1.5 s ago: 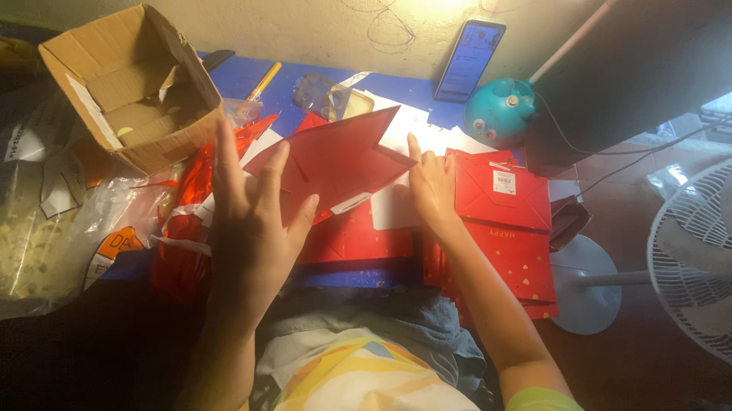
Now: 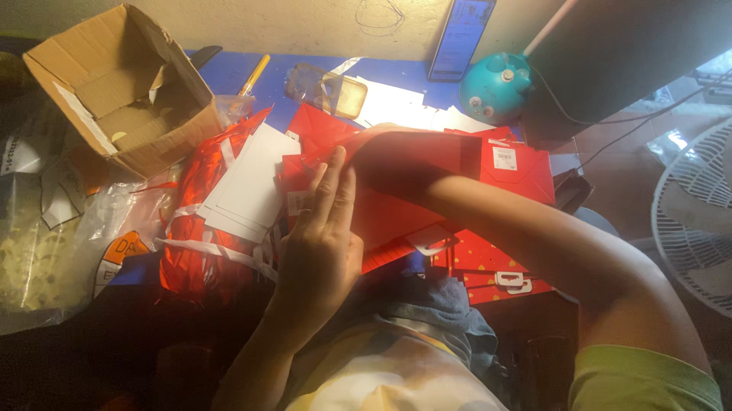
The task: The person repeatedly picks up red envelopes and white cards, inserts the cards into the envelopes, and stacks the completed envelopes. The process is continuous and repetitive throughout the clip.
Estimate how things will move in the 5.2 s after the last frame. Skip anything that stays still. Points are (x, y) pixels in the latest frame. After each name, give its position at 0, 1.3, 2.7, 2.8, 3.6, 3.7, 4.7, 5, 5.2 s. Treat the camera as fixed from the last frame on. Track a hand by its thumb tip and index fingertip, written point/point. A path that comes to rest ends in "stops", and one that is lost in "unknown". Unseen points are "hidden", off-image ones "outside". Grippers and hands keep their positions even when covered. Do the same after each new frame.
red gift bag with gold hearts: (395, 194) (373, 198) (366, 257) (363, 264) (364, 228) (368, 234) (347, 185) (391, 151) (516, 230)
left hand: (340, 230)/(348, 164) (300, 240)/(282, 159) (321, 268)/(313, 230) (317, 262)/(309, 230) (302, 235)/(302, 202) (315, 247)/(299, 209) (312, 239)/(302, 218) (367, 235)/(369, 213) (440, 261)/(458, 257)
right hand: (354, 191)/(348, 186) (489, 178)/(452, 138) (400, 250)/(416, 223) (403, 254)/(418, 223) (397, 237)/(408, 201) (403, 239)/(413, 207) (410, 237)/(420, 204) (451, 258)/(455, 211) (576, 272)/(587, 231)

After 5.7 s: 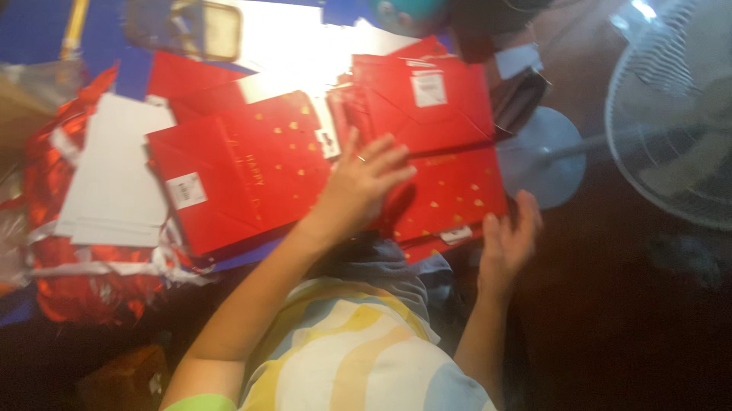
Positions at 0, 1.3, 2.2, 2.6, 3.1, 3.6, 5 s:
red gift bag with gold hearts: (432, 148) (290, 177) stops
red gift bag with gold hearts: (240, 171) (209, 158) (176, 170) (178, 199) (119, 198) (112, 223) (4, 244)
white card: hidden hidden hidden hidden hidden (354, 39) (313, 41)
left hand: (385, 183)/(407, 169) (319, 205)/(284, 163) (264, 186)/(260, 178) (129, 192)/(123, 170) (100, 198)/(99, 190) (146, 227)/(144, 182) (224, 242)/(231, 195)
right hand: (494, 214)/(524, 190) (340, 209)/(332, 186) (296, 217)/(275, 200) (272, 207)/(263, 192) (334, 78)/(325, 79) (351, 11)/(346, 4) (329, 59)/(318, 29)

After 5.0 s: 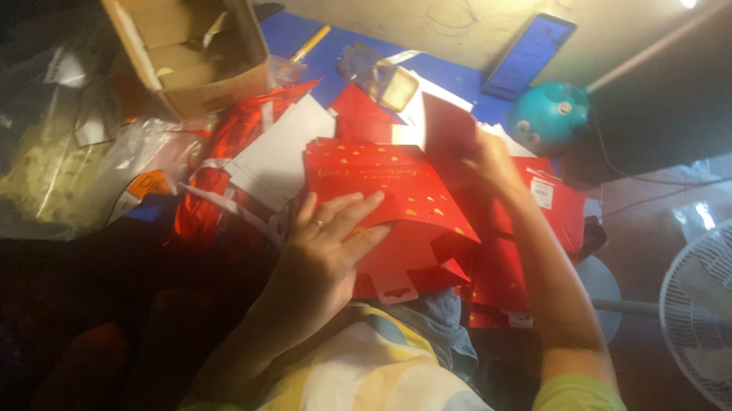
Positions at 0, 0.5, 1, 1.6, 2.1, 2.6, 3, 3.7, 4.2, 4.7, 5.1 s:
red gift bag with gold hearts: (383, 211) (385, 198) (408, 191) (417, 212) (423, 214) (425, 219) (425, 210) (402, 209) (395, 220) (381, 261) (400, 246)
white card: (448, 137) (450, 217) hidden hidden hidden hidden hidden hidden hidden hidden hidden
left hand: (349, 256)/(382, 225) (347, 214)/(384, 163) (379, 246)/(433, 192) (368, 243)/(419, 182) (367, 250)/(418, 194) (363, 252)/(417, 197) (335, 212)/(361, 166) (352, 231)/(342, 197) (330, 220)/(348, 201) (336, 234)/(323, 182) (333, 228)/(345, 207)
right hand: (454, 154)/(456, 131) (450, 214)/(455, 197) (423, 236)/(426, 226) (417, 245)/(404, 222) (422, 253)/(397, 218) (415, 261)/(376, 215) (475, 280)/(511, 213) (427, 246)/(442, 203) (421, 255)/(430, 207) (417, 248)/(420, 231) (458, 243)/(447, 222)

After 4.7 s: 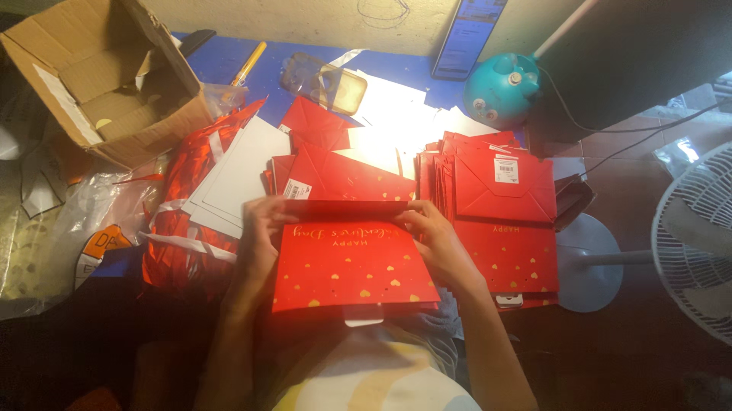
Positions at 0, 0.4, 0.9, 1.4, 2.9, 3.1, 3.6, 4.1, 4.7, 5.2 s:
red gift bag with gold hearts: (352, 260) (371, 242) (510, 231) (495, 225) (505, 218) stops
red gift bag with gold hearts: (343, 180) (343, 180) (343, 180) (343, 180) (351, 203) (330, 216) (227, 257) hidden hidden hidden
stack of white cards: (234, 177) (234, 177) (234, 177) (234, 177) (234, 177) (234, 177) (234, 177) (240, 176) (256, 172) (244, 161)
left hand: (311, 241)/(286, 193) (303, 236)/(309, 214) (449, 232)/(464, 220) (437, 251)/(460, 228) (355, 232)/(358, 219) (316, 232)/(323, 213) (275, 276)/(279, 254) (242, 333)/(238, 306) (246, 329)/(240, 300) (262, 334)/(256, 309)
right hand: (395, 238)/(396, 221) (435, 226)/(421, 207) (544, 258)/(552, 232) (516, 250)/(525, 238) (363, 241)/(362, 238) (353, 239)/(346, 230) (458, 272)/(431, 262) (266, 174)/(257, 164) (272, 183)/(242, 145) (251, 166)/(247, 155)

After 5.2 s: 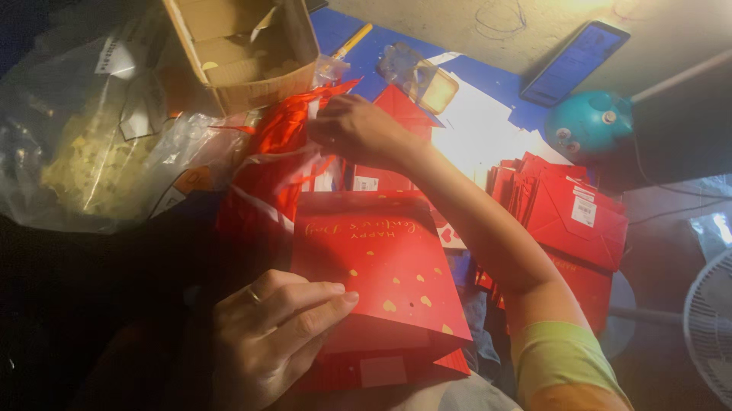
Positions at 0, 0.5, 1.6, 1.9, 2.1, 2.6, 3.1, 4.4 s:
red gift bag with gold hearts: (377, 280) (399, 286) (404, 248) (405, 243) (405, 240) (410, 234) (407, 207) (445, 222)
stack of white cards: (324, 143) (497, 182) (484, 208) (489, 209) (482, 230) (536, 190) stops
white card: hidden hidden hidden hidden (487, 197) (523, 192) (412, 338) hidden
left hand: (337, 318)/(347, 294) (359, 308)/(376, 292) (384, 258)/(393, 245) (389, 251)/(398, 238) (389, 249)/(399, 235) (385, 245)/(378, 244) (373, 247)/(386, 228) (410, 260)/(453, 209)
right hand: (323, 148)/(323, 137) (510, 157)/(525, 152) (492, 192)/(509, 176) (489, 201)/(512, 181) (484, 202)/(505, 188) (551, 236)/(558, 237) (456, 374)/(478, 353) (434, 258)/(431, 237)

